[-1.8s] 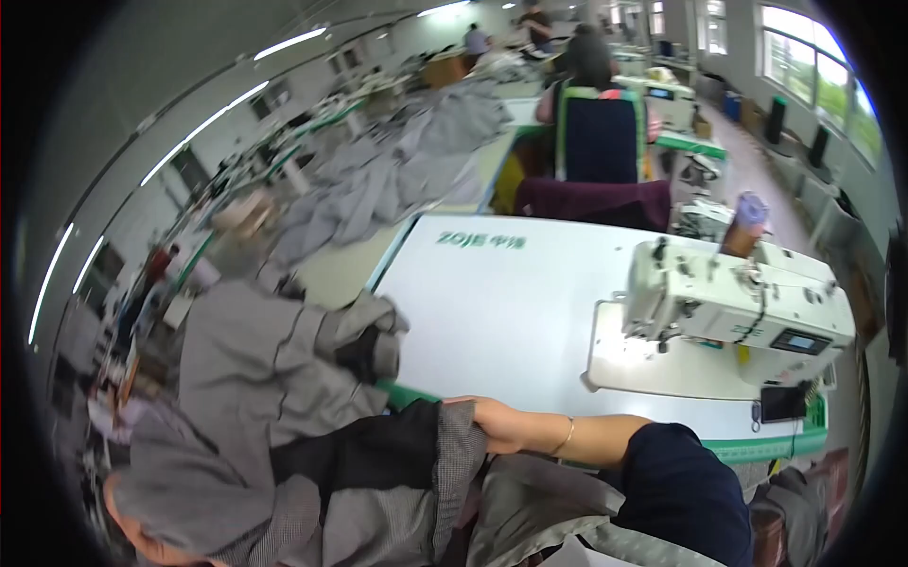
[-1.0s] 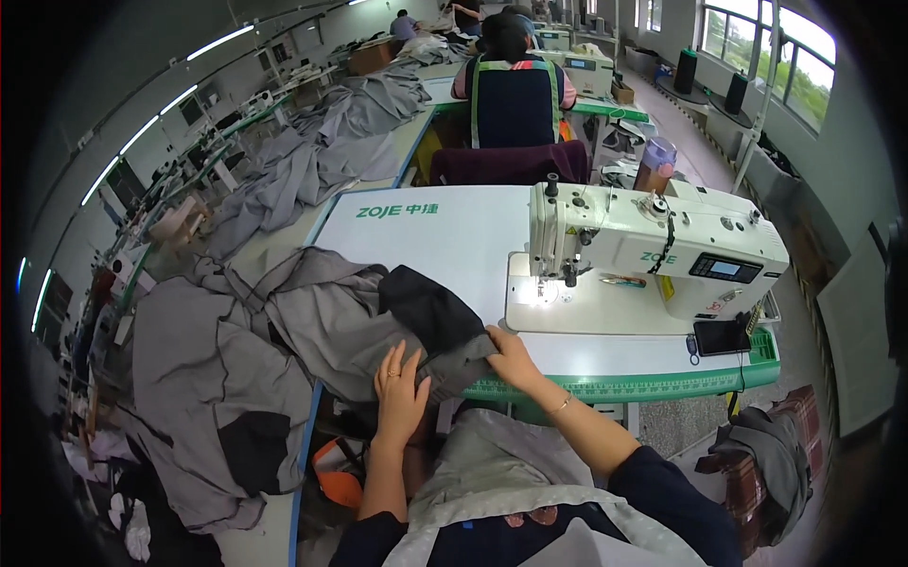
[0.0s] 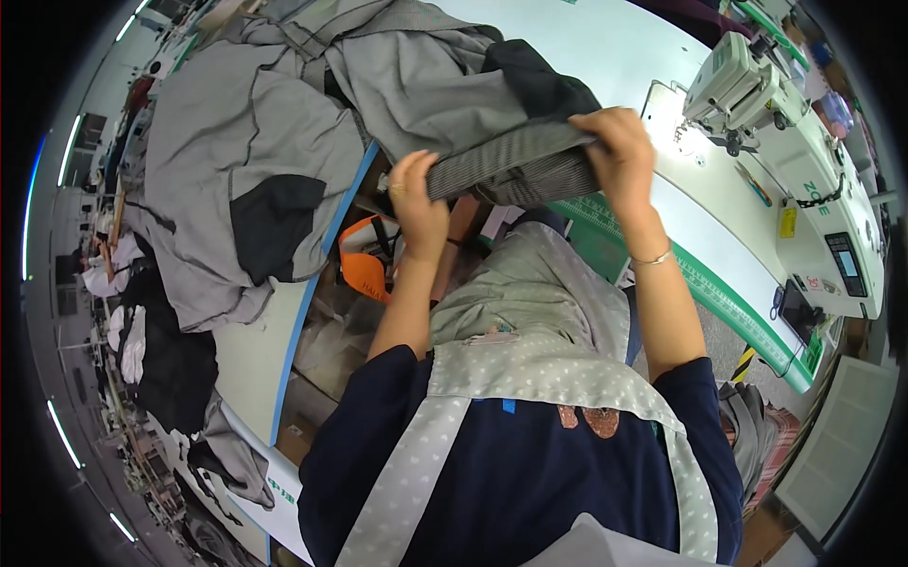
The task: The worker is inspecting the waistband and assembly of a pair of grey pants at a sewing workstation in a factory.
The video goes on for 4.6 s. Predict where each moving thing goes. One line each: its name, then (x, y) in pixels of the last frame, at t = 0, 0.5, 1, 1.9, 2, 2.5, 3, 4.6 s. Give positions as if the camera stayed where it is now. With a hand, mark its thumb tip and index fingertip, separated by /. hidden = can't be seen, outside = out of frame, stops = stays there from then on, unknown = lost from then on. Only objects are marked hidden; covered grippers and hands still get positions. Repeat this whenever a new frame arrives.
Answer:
grey pants with checked waistband: (454, 96) (450, 98) (446, 107) (425, 134) (423, 134) (420, 108) (437, 107) (428, 44)
left hand: (424, 193)/(430, 157) (331, 157)/(344, 139) (322, 155)/(325, 140) (326, 230)/(306, 206) (320, 224)/(297, 207) (328, 64)/(326, 50) (368, 37)/(359, 31) outside
right hand: (594, 145)/(583, 123) (625, 129)/(617, 102) (612, 156)/(609, 133) (581, 196)/(566, 170) (573, 194)/(558, 172) (574, 146)/(555, 158) (512, 146)/(524, 113) (544, 60)/(534, 70)

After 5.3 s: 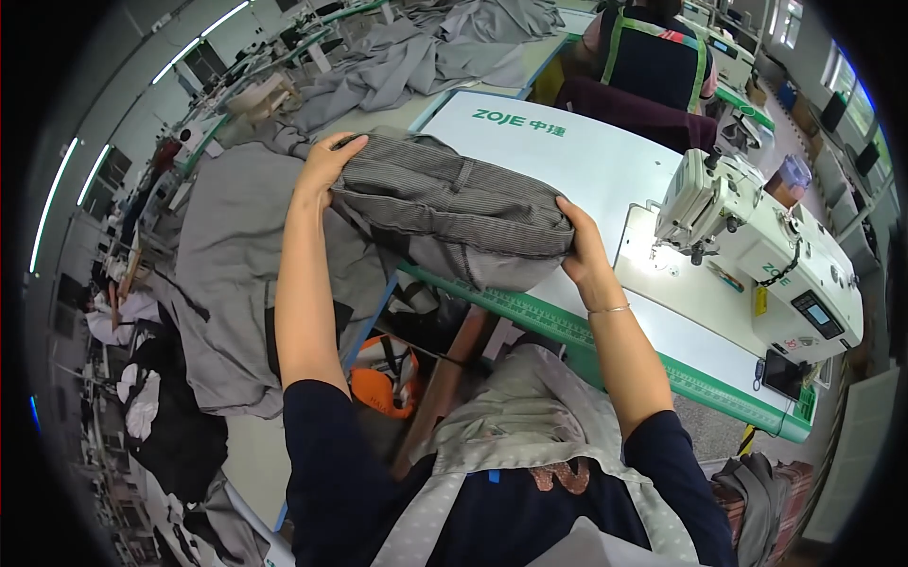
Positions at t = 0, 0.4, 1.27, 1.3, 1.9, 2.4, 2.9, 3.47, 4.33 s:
grey pants with checked waistband: (433, 201) (442, 219) (459, 216) stops
left hand: (363, 137)/(362, 139) (380, 146)/(373, 149) (405, 177)/(402, 180) (405, 177)/(402, 180) (405, 176)/(400, 177) (403, 183)/(400, 181) (400, 185)/(396, 179) (402, 185)/(397, 179) (395, 183)/(389, 174)
right hand: (556, 197)/(545, 202) (546, 226)/(537, 233) (535, 254)/(543, 257) stops

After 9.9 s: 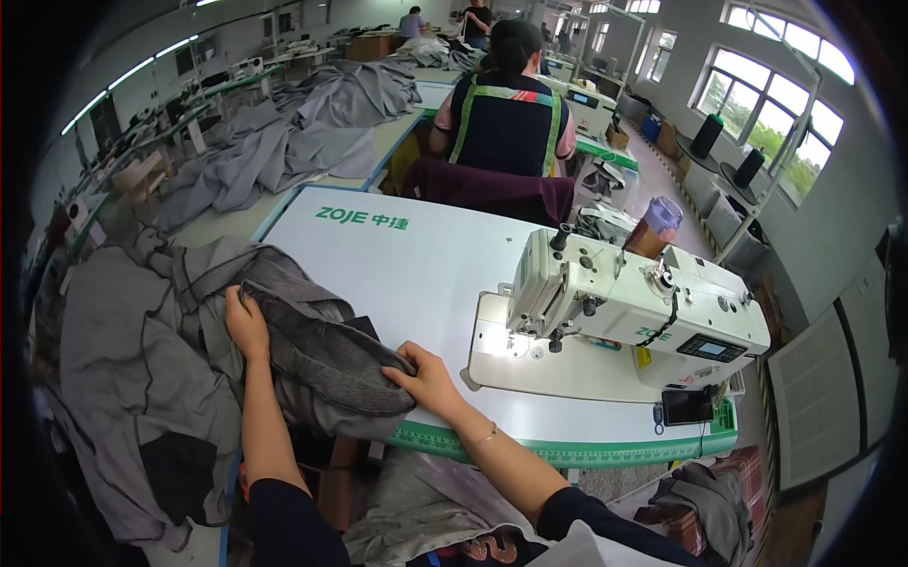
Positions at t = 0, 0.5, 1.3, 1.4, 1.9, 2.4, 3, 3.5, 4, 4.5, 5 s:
grey pants with checked waistband: (305, 336) (308, 335) (327, 378) (329, 376) (339, 386) (344, 383) (343, 387) (321, 400) (310, 401) (316, 393) (298, 396)
left hand: (244, 293)/(241, 289) (257, 284)/(250, 277) (208, 286)/(212, 288) (229, 291)/(230, 297) (270, 284)/(274, 285) (277, 272)/(286, 277) (353, 379)/(348, 396) (351, 441)/(354, 449) (335, 445)/(340, 465) (324, 438)/(321, 444) (222, 260)/(226, 252)
right hand: (387, 369)/(400, 366) (389, 359)/(405, 359) (474, 442)/(467, 418) (464, 441)/(460, 423) (429, 410)/(431, 395) (393, 398)/(380, 391) (413, 387)/(396, 386) (396, 443)/(390, 439) (376, 450)/(375, 448) (391, 430)/(391, 429) (391, 450)/(388, 428)

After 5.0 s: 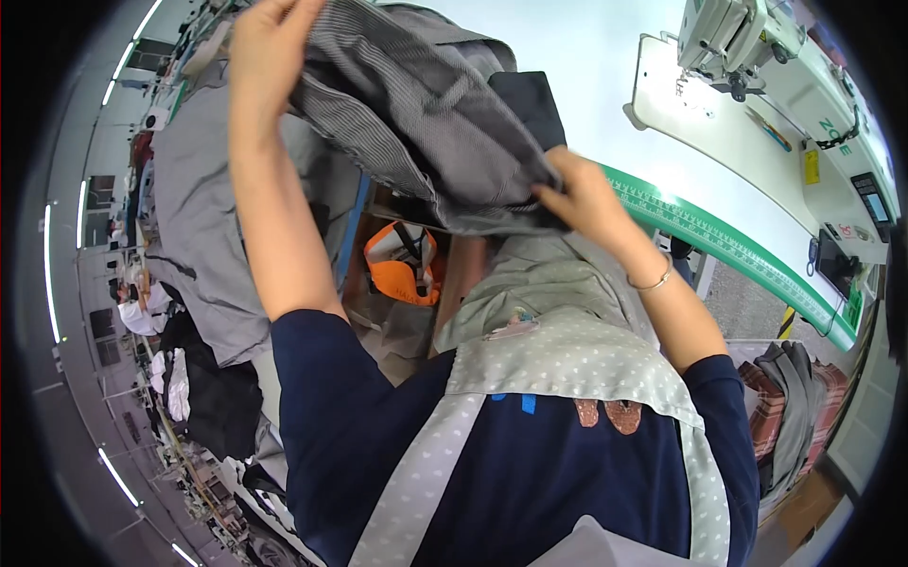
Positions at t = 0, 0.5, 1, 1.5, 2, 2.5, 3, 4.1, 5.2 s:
grey pants with checked waistband: (433, 116) (453, 76) (466, 85) (447, 65) (441, 41) (440, 71) (447, 84) (444, 83) (440, 72)
left hand: outside (315, 20)/(330, 26) (533, 82)/(545, 47) outside outside (319, 46)/(307, 45) (383, 15)/(386, 24) outside (521, 62)/(509, 67)
right hand: (542, 189)/(540, 163) (598, 90)/(581, 96) (577, 98)/(563, 94) (535, 119)/(576, 87) (614, 85)/(618, 76) (569, 89)/(593, 71) (573, 94)/(555, 108) (517, 63)/(521, 54) (545, 43)/(553, 39)

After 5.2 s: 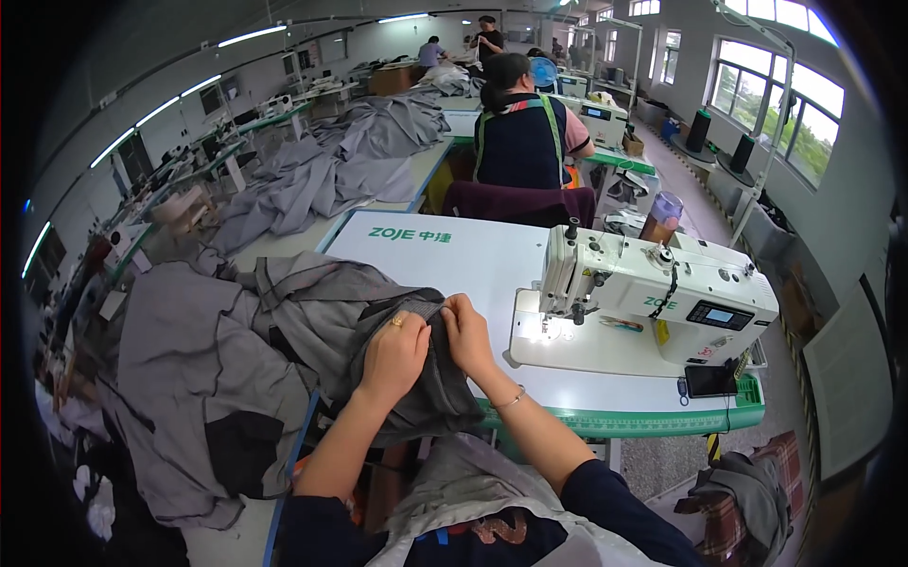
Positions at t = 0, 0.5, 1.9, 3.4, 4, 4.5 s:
grey pants with checked waistband: (372, 333) (358, 327) (380, 349) (364, 335) (367, 342) (385, 353)
left hand: (427, 330)/(418, 334) (420, 341)/(418, 333) (427, 318)/(422, 313) (435, 353)/(430, 345) (428, 353)/(426, 348) (387, 336)/(399, 308)
right hand: (443, 311)/(448, 307) (431, 335)/(433, 328) (439, 351)/(440, 339) (439, 365)/(440, 357) (437, 376)/(439, 374) (447, 342)/(444, 340)

